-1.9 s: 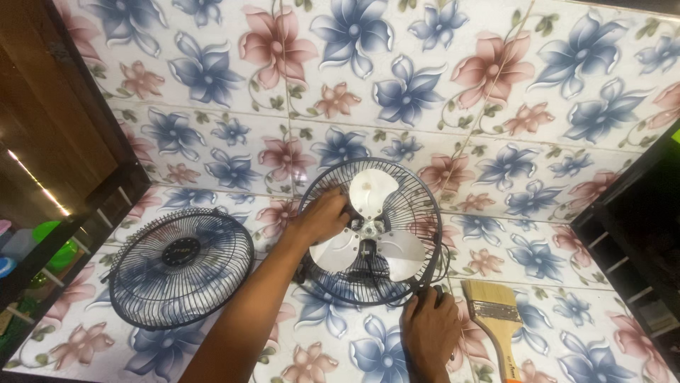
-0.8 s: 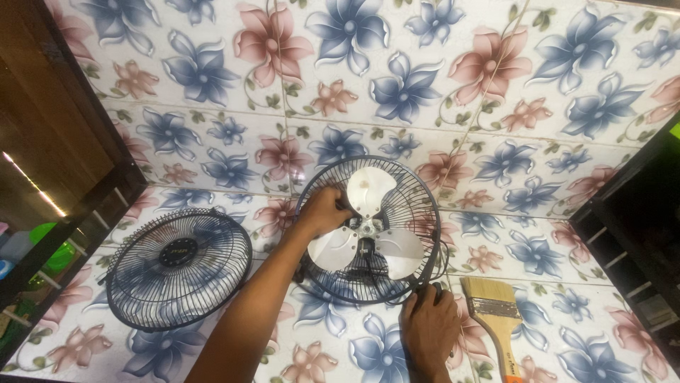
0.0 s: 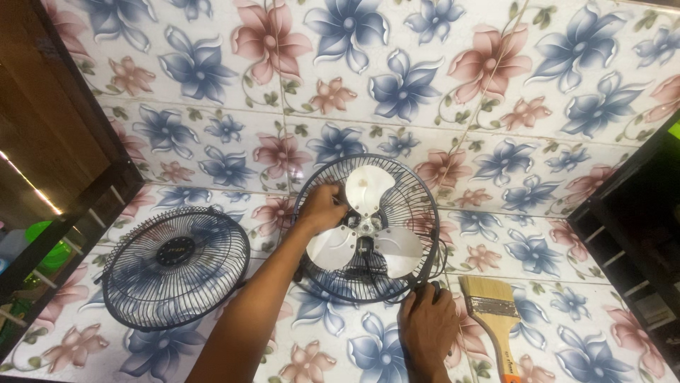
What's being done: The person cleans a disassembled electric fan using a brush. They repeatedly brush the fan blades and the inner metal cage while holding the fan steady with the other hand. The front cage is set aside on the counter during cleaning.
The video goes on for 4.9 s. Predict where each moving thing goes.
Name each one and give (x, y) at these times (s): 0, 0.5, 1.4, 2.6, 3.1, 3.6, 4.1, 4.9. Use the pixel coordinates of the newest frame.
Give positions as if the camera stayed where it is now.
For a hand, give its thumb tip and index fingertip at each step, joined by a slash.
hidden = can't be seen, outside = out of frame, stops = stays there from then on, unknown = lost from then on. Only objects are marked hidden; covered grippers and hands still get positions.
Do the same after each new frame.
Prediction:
wide wooden paintbrush with orange tip: (494, 318) (494, 318) (494, 318) (494, 318) (494, 318) (503, 317) (495, 333) (439, 370)
small curved black plastic fan part: (340, 200) (333, 196) (255, 280) (277, 300) (320, 311) (352, 316) (363, 318) (365, 333)
left hand: (345, 208)/(343, 198) (342, 199)/(334, 196) (247, 291)/(246, 285) (264, 305)/(269, 302) (301, 316)/(312, 306) (333, 312)/(346, 310) (342, 315)/(354, 313) (356, 327)/(358, 318)
right hand: (411, 294)/(424, 296) (411, 294)/(425, 295) (409, 297)/(424, 296) (410, 301)/(434, 278) (455, 304)/(470, 286) (489, 328)/(497, 304) (507, 355)/(499, 329) (446, 379)/(446, 362)

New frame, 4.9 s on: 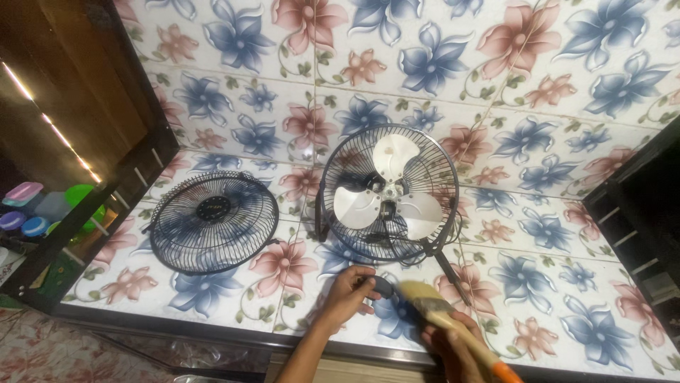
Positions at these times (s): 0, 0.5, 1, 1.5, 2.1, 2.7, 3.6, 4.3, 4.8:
wide wooden paintbrush with orange tip: (446, 322) (441, 318) (427, 318) (430, 317) (415, 317) (427, 313) (409, 329) (428, 315) (424, 331)
small curved black plastic fan part: (380, 286) (379, 287) (376, 280) (374, 278) (370, 272) (376, 273) (379, 274) stops
left hand: (373, 280)/(374, 273) (369, 278)/(376, 274) (365, 274)/(371, 270) (360, 272)/(368, 266) (357, 269)/(370, 269) (366, 271)/(369, 279) stops
right hand: (451, 331)/(452, 317) (446, 322)/(449, 307) (427, 327)/(429, 315) (431, 324)/(432, 314) (416, 322)/(442, 296) (422, 323)/(458, 300) (416, 325)/(426, 292) (433, 317)/(448, 289) (431, 326)/(436, 302)

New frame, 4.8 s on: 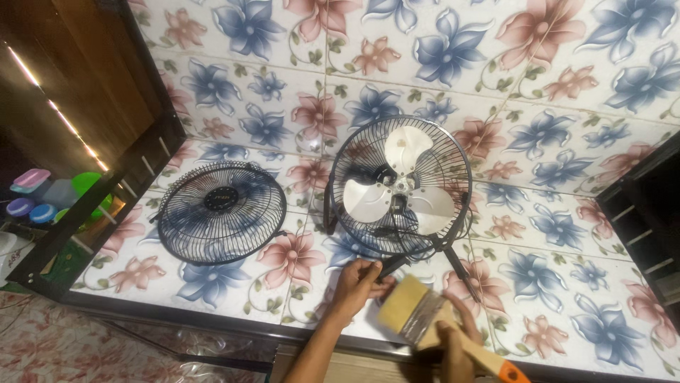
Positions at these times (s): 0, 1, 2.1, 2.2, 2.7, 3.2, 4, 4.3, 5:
wide wooden paintbrush with orange tip: (436, 326) (433, 316) (443, 318) (443, 318) (441, 318) (438, 315) (441, 306) (438, 305) (429, 296)
small curved black plastic fan part: (392, 264) (388, 262) (414, 278) (414, 277) (411, 280) (413, 279) (395, 266) stops
left hand: (378, 264)/(381, 269) (375, 261)/(383, 259) (393, 281)/(403, 269) (393, 281)/(402, 268) (392, 285)/(402, 273) (402, 286)/(403, 273) (384, 264)/(387, 268) stops
right hand: (442, 321)/(448, 298) (454, 287)/(427, 287) (435, 277)/(436, 300) (435, 276)/(434, 296) (432, 279)/(419, 280) (434, 277)/(420, 278) (481, 291)/(451, 277) (470, 292)/(436, 289) (461, 282)/(433, 287)

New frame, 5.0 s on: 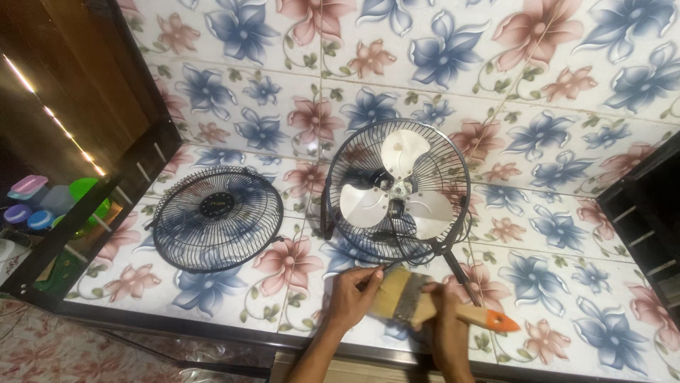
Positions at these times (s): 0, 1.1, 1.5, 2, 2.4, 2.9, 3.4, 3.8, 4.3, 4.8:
wide wooden paintbrush with orange tip: (426, 303) (421, 305) (427, 319) (421, 322) (430, 308) (447, 313) (443, 320) (441, 326) (419, 318) (414, 316)
small curved black plastic fan part: (390, 268) (385, 267) (386, 268) (386, 268) (379, 271) (386, 274) (385, 276) (375, 280) (360, 289) (356, 286)
left hand: (381, 273)/(383, 272) (374, 268)/(380, 263) (373, 267)/(380, 261) (373, 270)/(377, 262) (378, 278)/(378, 264) (377, 279)/(378, 265) (376, 277)/(380, 262) (367, 271)/(375, 259) (355, 276)/(357, 262) (352, 275)/(347, 251)
right hand: (458, 288)/(430, 293) (441, 288)/(425, 299) (445, 296)/(431, 305) (436, 299)/(422, 312) (437, 300)/(450, 278) (465, 305)/(467, 281) (467, 304)/(454, 289) (459, 306)/(444, 293) (429, 303)/(423, 290) (425, 300)/(422, 287)

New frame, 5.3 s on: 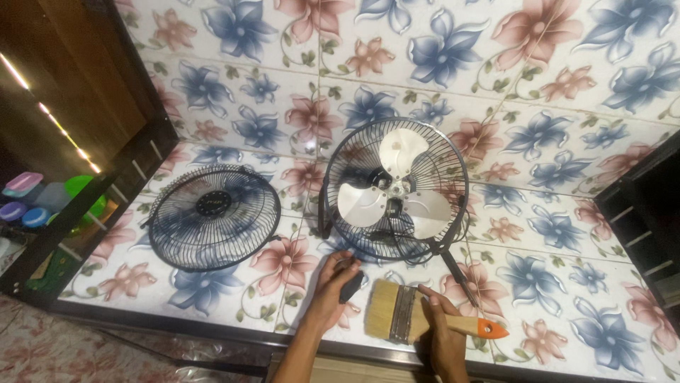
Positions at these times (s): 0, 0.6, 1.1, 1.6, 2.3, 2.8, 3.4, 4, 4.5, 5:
wide wooden paintbrush with orange tip: (419, 317) (418, 316) (418, 320) (397, 308) (401, 305) (402, 302) (394, 299) (397, 308) (377, 300) (390, 302)
small curved black plastic fan part: (351, 285) (340, 277) (339, 280) (346, 280) (348, 278) (346, 277) stops
left hand: (352, 268)/(351, 256) (337, 265)/(343, 254) (306, 250)/(350, 265) (316, 254)/(361, 270) (320, 254)/(363, 272) (315, 255)/(360, 269) (312, 254)/(355, 267) (301, 252)/(346, 261) (304, 248)/(349, 263) (308, 249)/(352, 268)
right hand: (436, 297)/(421, 290) (441, 298)/(422, 288) (440, 299)/(418, 297) (421, 289)/(401, 286) (420, 288)/(404, 285) (421, 286)/(403, 284) (413, 283)/(398, 280) (411, 286)/(391, 283) (395, 279)/(378, 276) (410, 276)/(386, 286)

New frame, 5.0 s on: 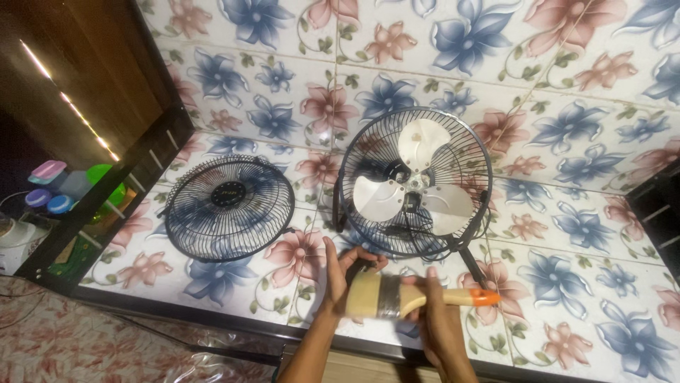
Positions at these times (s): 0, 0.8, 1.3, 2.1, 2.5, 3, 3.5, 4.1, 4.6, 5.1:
wide wooden paintbrush with orange tip: (406, 297) (393, 303) (421, 296) (388, 323) (399, 308) (388, 305) (398, 304) (379, 302) (385, 297) (408, 306)
right hand: (428, 272)/(402, 281) (415, 290)/(400, 294) (418, 311)/(418, 301) (394, 326)/(397, 323) (410, 315)/(405, 310) (389, 312)/(380, 305) (402, 313)/(395, 308) (367, 324)/(374, 304) (370, 312)/(378, 296) (393, 318)/(404, 306)

